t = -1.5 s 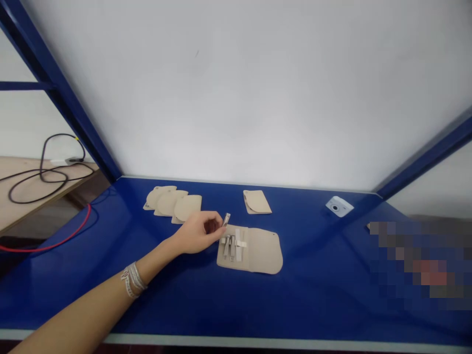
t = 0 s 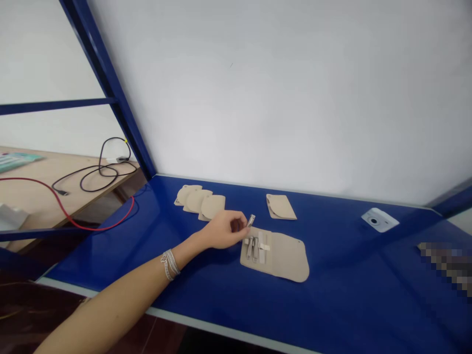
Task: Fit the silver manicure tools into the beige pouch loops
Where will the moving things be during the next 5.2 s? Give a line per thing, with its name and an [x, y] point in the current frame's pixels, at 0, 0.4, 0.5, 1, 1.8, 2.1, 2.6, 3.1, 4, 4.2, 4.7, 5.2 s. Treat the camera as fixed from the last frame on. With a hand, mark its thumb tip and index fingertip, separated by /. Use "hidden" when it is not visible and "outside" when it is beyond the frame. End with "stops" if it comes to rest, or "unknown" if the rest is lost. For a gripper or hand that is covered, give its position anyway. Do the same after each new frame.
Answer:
silver nail clipper: [251, 221] [251, 221] [251, 220] [251, 216] [250, 213] [252, 213] [252, 214] [251, 213] [251, 210] [250, 211] [245, 218] [245, 219]
left hand: [249, 231]/[244, 232] [248, 231]/[244, 232] [248, 231]/[244, 231] [250, 227]/[245, 227] [250, 221]/[247, 223] [250, 222]/[247, 226] [252, 224]/[246, 226] [249, 220]/[243, 221] [242, 210]/[236, 211] stops

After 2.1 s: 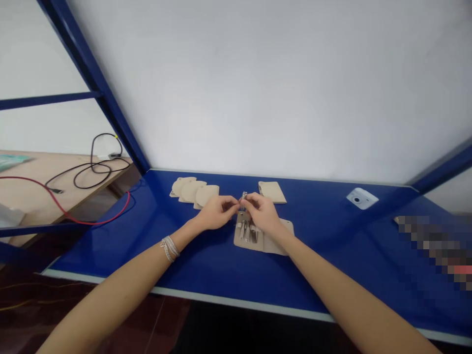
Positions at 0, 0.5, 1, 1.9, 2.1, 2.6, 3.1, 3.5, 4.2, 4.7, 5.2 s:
left hand: [241, 207]/[240, 211] [243, 208]/[238, 211] [240, 205]/[235, 207] [234, 196]/[228, 198] [233, 194]/[227, 198] [231, 192]/[226, 195] [232, 192]/[227, 196] [231, 188]/[229, 193] [231, 207]/[245, 186] [230, 203]/[244, 189] [230, 204]/[243, 192]
right hand: [242, 200]/[243, 205] [240, 201]/[241, 208] [240, 201]/[243, 208] [243, 204]/[246, 211] [242, 205]/[246, 214] [241, 213]/[249, 222] [240, 215]/[248, 223] [242, 206]/[245, 215] [241, 206]/[243, 215] [240, 208]/[244, 218] [241, 210]/[245, 220]

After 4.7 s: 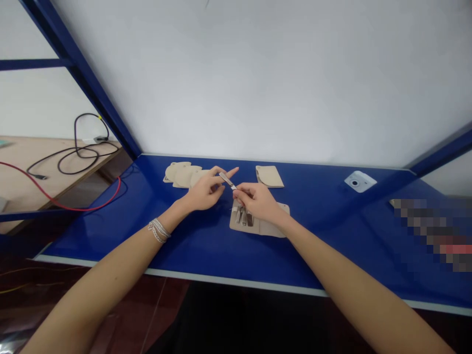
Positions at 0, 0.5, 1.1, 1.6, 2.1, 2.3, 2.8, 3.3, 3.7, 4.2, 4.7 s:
silver nail clipper: [229, 183] [228, 184] [229, 182] [238, 177] [247, 195] stops
left hand: [224, 188]/[239, 172] [224, 188]/[238, 175] [225, 187]/[237, 178] [231, 193]/[237, 183] [234, 198]/[239, 196] [233, 199]/[239, 198] [235, 199]/[238, 201] [241, 199]/[236, 202] [240, 198]/[238, 202] [236, 197]/[238, 198] [235, 197]/[238, 199]
right hand: [235, 192]/[238, 202] [235, 193]/[239, 204] [235, 192]/[236, 201] [249, 181]/[250, 191] [253, 190]/[263, 199] [254, 190]/[265, 198] [253, 192]/[265, 199] stops

